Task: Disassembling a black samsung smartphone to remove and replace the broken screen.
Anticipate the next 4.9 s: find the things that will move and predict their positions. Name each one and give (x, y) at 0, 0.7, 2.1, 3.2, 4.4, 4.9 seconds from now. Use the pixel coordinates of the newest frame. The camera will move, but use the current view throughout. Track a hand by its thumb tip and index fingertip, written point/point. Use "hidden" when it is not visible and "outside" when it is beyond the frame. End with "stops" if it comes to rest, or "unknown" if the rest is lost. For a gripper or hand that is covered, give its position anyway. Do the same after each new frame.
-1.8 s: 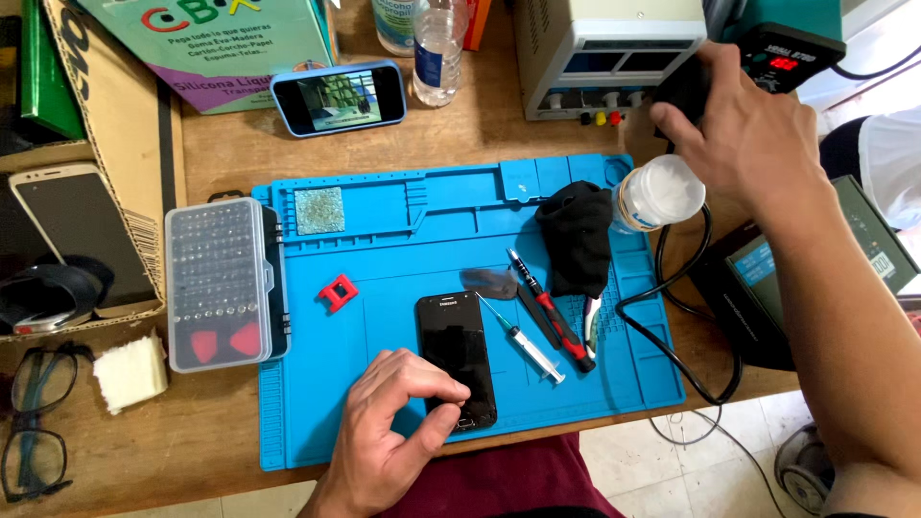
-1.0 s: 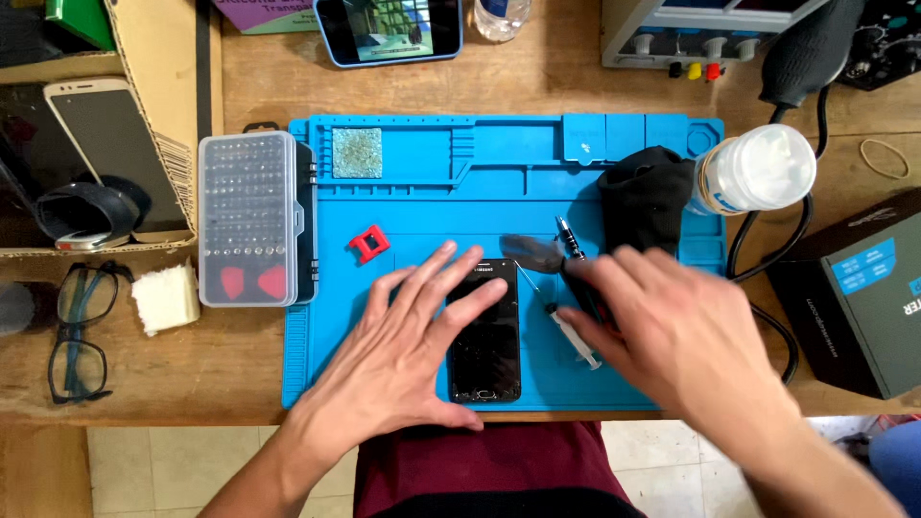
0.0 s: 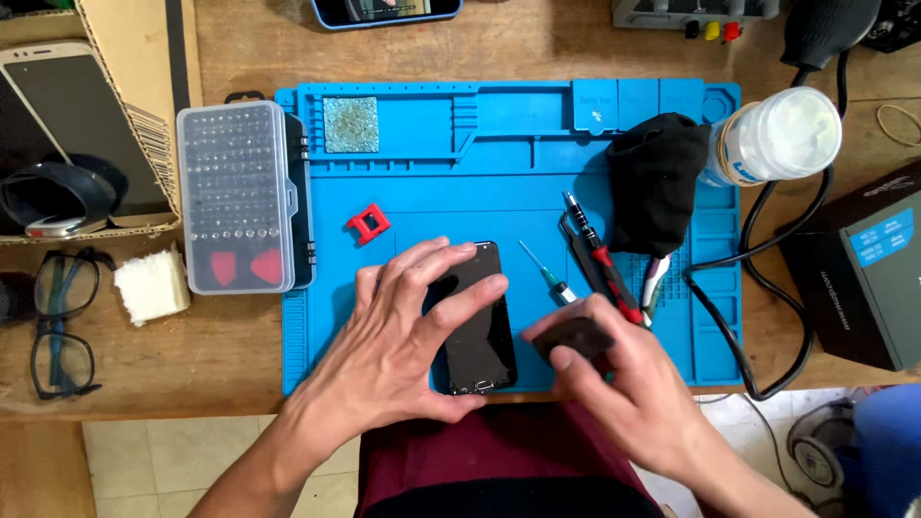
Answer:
black Samsung smartphone body: (473, 319) (474, 316) (433, 307) (433, 304) (448, 312) (455, 317)
cracked black phone screen: (473, 319) (474, 316) (433, 307) (433, 304) (448, 312) (455, 317)
thin dark translucent pry card: (570, 340) (526, 311) (537, 348) (540, 347) (528, 347) (532, 355)
left hand: (485, 406)/(499, 286) (492, 425)/(463, 280) (358, 263)/(459, 235) (362, 264)/(454, 231) (379, 269)/(478, 246) (395, 262)/(486, 249)
right hand: (557, 351)/(534, 338) (518, 322)/(523, 324) (547, 349)/(574, 369) (544, 350)/(578, 367) (517, 344)/(549, 366) (523, 356)/(556, 373)

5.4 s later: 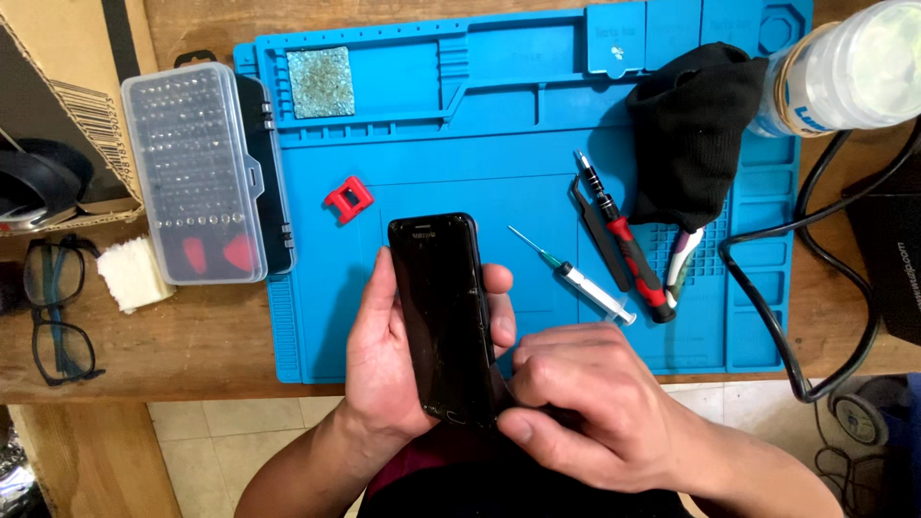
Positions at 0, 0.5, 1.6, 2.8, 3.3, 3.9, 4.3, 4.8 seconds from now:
black Samsung smartphone body: (445, 319) (395, 286) (416, 375) (438, 381) (436, 377) (429, 397) (441, 380) (440, 408)
cracked black phone screen: (442, 319) (395, 286) (430, 365) (446, 377) (445, 375) (438, 384) (448, 375) (447, 413)
thin dark translucent pry card: (512, 391) (597, 315) (586, 242) stops
left hand: (383, 253)/(503, 275) (311, 248)/(413, 203) (427, 438)/(409, 354) (442, 450)/(439, 402) (437, 444)/(431, 400) (434, 436)/(436, 387) (434, 438)/(440, 391) (437, 431)/(454, 390)
right hand: (504, 417)/(545, 417) (568, 321)/(590, 322) (447, 387)/(472, 309) (452, 378)/(475, 316) (451, 376)/(473, 320) (453, 382)/(459, 343) (441, 426)/(455, 365) (452, 426)/(466, 376)

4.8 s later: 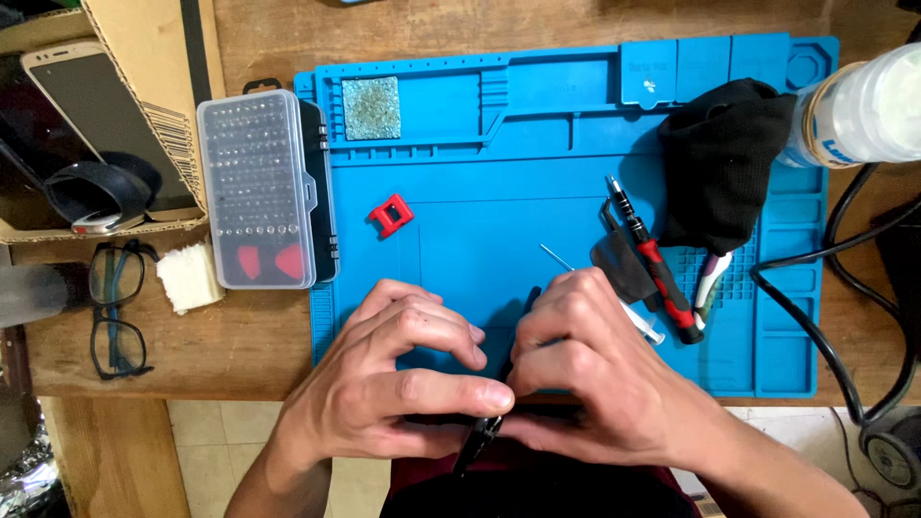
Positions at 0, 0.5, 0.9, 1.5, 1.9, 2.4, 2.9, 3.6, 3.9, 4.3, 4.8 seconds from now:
black Samsung smartphone body: (486, 410) (497, 407) (499, 401) (497, 399) (496, 391) (488, 382) (477, 371) (472, 370) (461, 345) (448, 317) (431, 300)
cracked black phone screen: (494, 414) (513, 417) (521, 409) (526, 405) (525, 391) (513, 383) (513, 373) (517, 374) (502, 347) (515, 324) (500, 297)
left hand: (480, 433)/(500, 393) (483, 420)/(521, 388) (492, 417)/(530, 375) (489, 414)/(526, 367) (499, 416)/(518, 360) (500, 419)/(500, 333) (500, 400)/(485, 313) (502, 404)/(472, 313) (480, 421)/(441, 279) (470, 401)/(429, 253) (438, 321)/(419, 224)
right hand: (499, 427)/(514, 379) (524, 415)/(543, 381) (531, 406)/(549, 372) (533, 422)/(555, 372) (512, 426)/(549, 361) (511, 432)/(538, 357) (507, 408)/(532, 321) (505, 402)/(532, 319) (494, 401)/(519, 295) (504, 398)/(527, 303) (516, 357)/(531, 309)

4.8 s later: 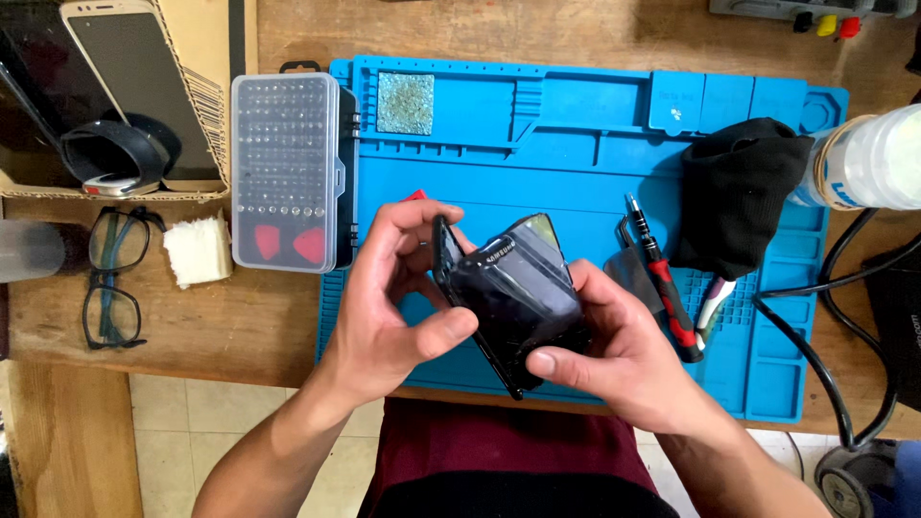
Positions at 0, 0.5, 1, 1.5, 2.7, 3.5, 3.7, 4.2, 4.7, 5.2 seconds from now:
black Samsung smartphone body: (458, 295) (453, 290) (456, 288) (475, 343) (479, 326) (459, 317) (460, 317) (460, 319) (457, 316) (454, 314)
cracked black phone screen: (521, 299) (522, 298) (524, 294) (526, 416) (534, 404) (533, 391) (534, 392) (533, 385) (528, 387) (526, 403)
left hand: (473, 314)/(455, 219) (460, 306)/(445, 222) (474, 318)/(442, 211) (449, 405)/(446, 344) (445, 410)/(428, 366) (466, 383)/(420, 319) (466, 382)/(422, 316) (473, 375)/(423, 295) (469, 379)/(414, 296) (453, 359)/(383, 310)
right hand: (533, 358)/(550, 314) (542, 352)/(567, 313) (540, 347)/(570, 307) (560, 385)/(569, 360) (561, 368)/(587, 347) (551, 352)/(579, 330) (555, 354)/(576, 330) (553, 361)/(570, 325) (551, 361)/(572, 329) (565, 377)/(583, 356)

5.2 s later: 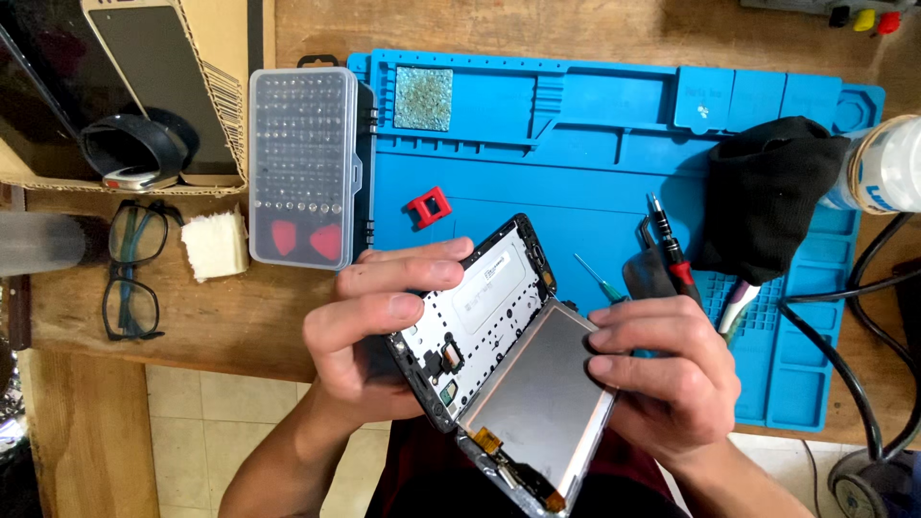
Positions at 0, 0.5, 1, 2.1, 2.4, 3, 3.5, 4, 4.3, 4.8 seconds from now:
black Samsung smartphone body: (475, 317) (476, 316) (473, 314) (476, 316) (469, 324) (466, 364) (478, 385) (480, 387) (488, 368) (500, 344)
cracked black phone screen: (544, 406) (532, 417) (529, 415) (520, 419) (526, 412) (547, 352) (558, 388) (566, 392) (589, 375) (595, 375)
left hand: (472, 362)/(403, 311) (472, 383)/(398, 304) (459, 384)/(395, 305) (462, 388)/(417, 266) (454, 403)/(425, 263) (460, 310)/(460, 282) (494, 321)/(495, 306) (498, 321)/(497, 309) (503, 394)/(508, 357) (494, 426)/(513, 443)
right hand: (584, 381)/(603, 360) (595, 402)/(604, 385) (597, 407)/(604, 390) (592, 436)/(584, 395) (570, 401)/(567, 373) (560, 386)/(541, 295) (544, 349)/(553, 339) (549, 351)/(569, 346) (555, 395)/(567, 381) (584, 436)/(579, 433)

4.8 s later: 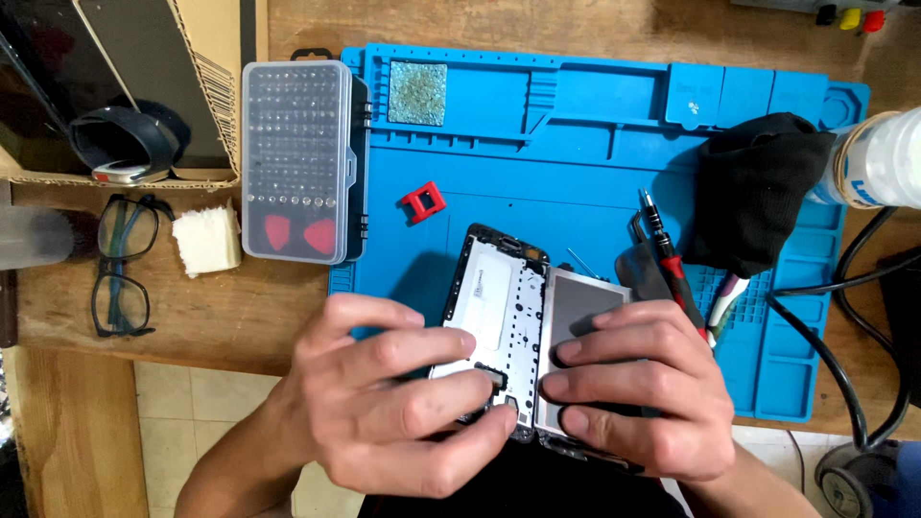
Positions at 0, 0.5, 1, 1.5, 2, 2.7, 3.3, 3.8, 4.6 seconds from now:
black Samsung smartphone body: (492, 331) (493, 332) (494, 335) (482, 334) (452, 323) (424, 300) (418, 311) (426, 319) (471, 291)
cracked black phone screen: (586, 363) (588, 364) (602, 351) (648, 341) (695, 310) (775, 327) (669, 325) (632, 319) (628, 306)
left hand: (487, 410)/(506, 428) (497, 421)/(511, 427) (492, 416)/(506, 424) (473, 368)/(479, 386) (411, 371)/(416, 348) (386, 332)/(377, 265) (306, 295)/(426, 215) (327, 232)/(444, 221) (474, 266)/(460, 217)
right hand: (575, 422)/(571, 420) (575, 436)/(556, 400) (585, 392)/(605, 377) (636, 338)/(664, 331) (733, 295)/(757, 285) (850, 317)/(870, 301) (667, 327)/(687, 313) (630, 320)/(660, 304) (624, 311)/(674, 289)

